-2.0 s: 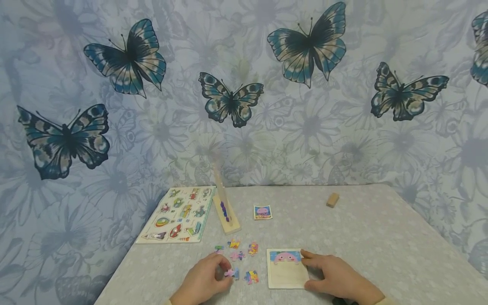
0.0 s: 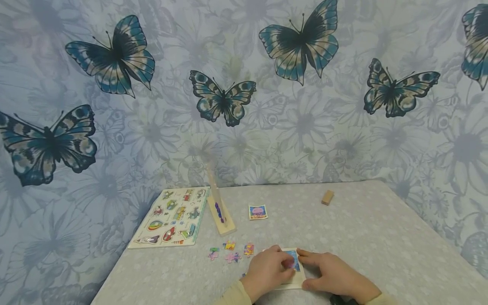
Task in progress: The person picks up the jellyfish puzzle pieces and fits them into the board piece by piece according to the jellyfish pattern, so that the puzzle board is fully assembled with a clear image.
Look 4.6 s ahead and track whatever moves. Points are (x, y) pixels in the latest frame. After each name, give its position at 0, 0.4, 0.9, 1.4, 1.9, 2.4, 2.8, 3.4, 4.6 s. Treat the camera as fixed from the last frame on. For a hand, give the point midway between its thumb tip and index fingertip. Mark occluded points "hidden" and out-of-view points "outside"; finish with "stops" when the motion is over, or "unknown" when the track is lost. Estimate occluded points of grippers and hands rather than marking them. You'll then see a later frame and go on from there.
pink tentacle puzzle piece: (233, 257) (233, 257) (233, 257) (233, 257) (233, 257) (233, 257) (233, 257) (232, 262) (245, 263)
left hand: (287, 268) (290, 268) (290, 267) (285, 258) (226, 239) (201, 240) (214, 250) (225, 261) (238, 262)

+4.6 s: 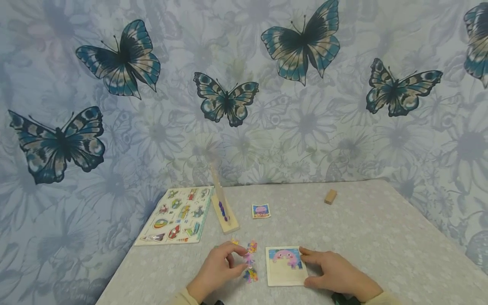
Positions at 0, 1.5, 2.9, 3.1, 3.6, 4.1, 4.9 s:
pink tentacle puzzle piece: (249, 260) (283, 264) stops
left hand: (242, 259) (281, 267) (239, 236) (217, 240) (214, 248) stops

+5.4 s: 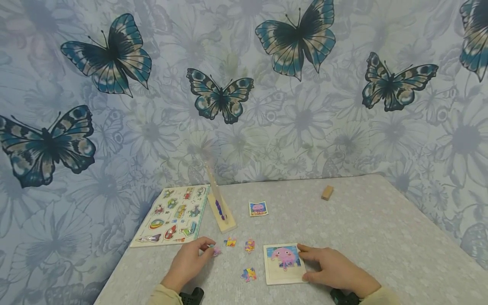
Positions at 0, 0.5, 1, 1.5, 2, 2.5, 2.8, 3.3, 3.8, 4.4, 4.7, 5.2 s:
green and pink puzzle piece: (216, 249) (243, 255) (272, 260) (273, 261) stops
left hand: (210, 246) (236, 253) (261, 255) (266, 256) (269, 257) (272, 262) (271, 264) (271, 265) (251, 241) (238, 261) (241, 268) (240, 269)

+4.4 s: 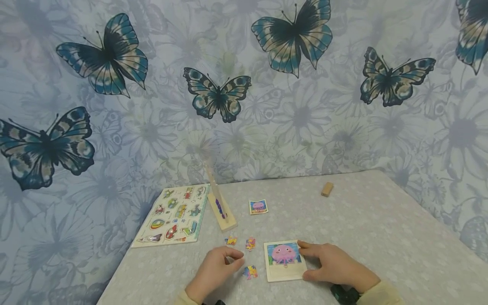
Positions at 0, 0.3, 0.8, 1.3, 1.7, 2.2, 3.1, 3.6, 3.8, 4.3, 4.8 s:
yellow, blue and purple puzzle piece: (250, 272) (251, 272) (248, 267) (246, 264) (245, 264) (246, 265) (264, 265) (298, 270) stops
left hand: (239, 259) (242, 266) (240, 266) (241, 266) (242, 266) (242, 267) (258, 266) (291, 272) (292, 272) (295, 277) (297, 278)

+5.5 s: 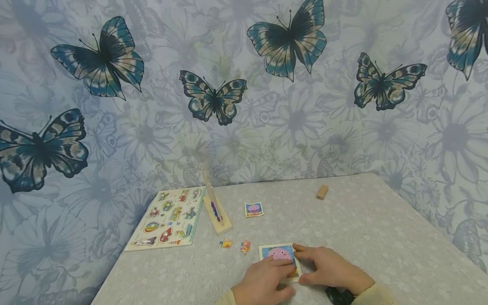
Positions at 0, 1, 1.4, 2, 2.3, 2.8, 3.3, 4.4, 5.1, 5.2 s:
orange and pink puzzle piece: (246, 247) (246, 247) (246, 247) (245, 246) (246, 246) (246, 248) (247, 249) (280, 273) stops
left hand: (289, 279) (281, 261) (238, 237) (238, 248) (241, 249) (241, 249) (241, 250) (274, 275) (276, 272) (276, 271)

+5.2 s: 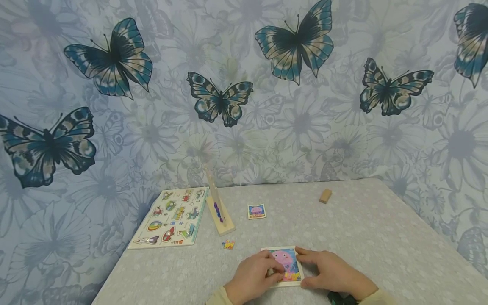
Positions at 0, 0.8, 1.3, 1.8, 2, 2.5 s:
yellow puzzle piece with blue tab: (229, 245) (229, 245) (229, 245) (238, 248) (248, 249) (271, 275)
left hand: (278, 274) (251, 249) (225, 246) (233, 249) (243, 251) (264, 275)

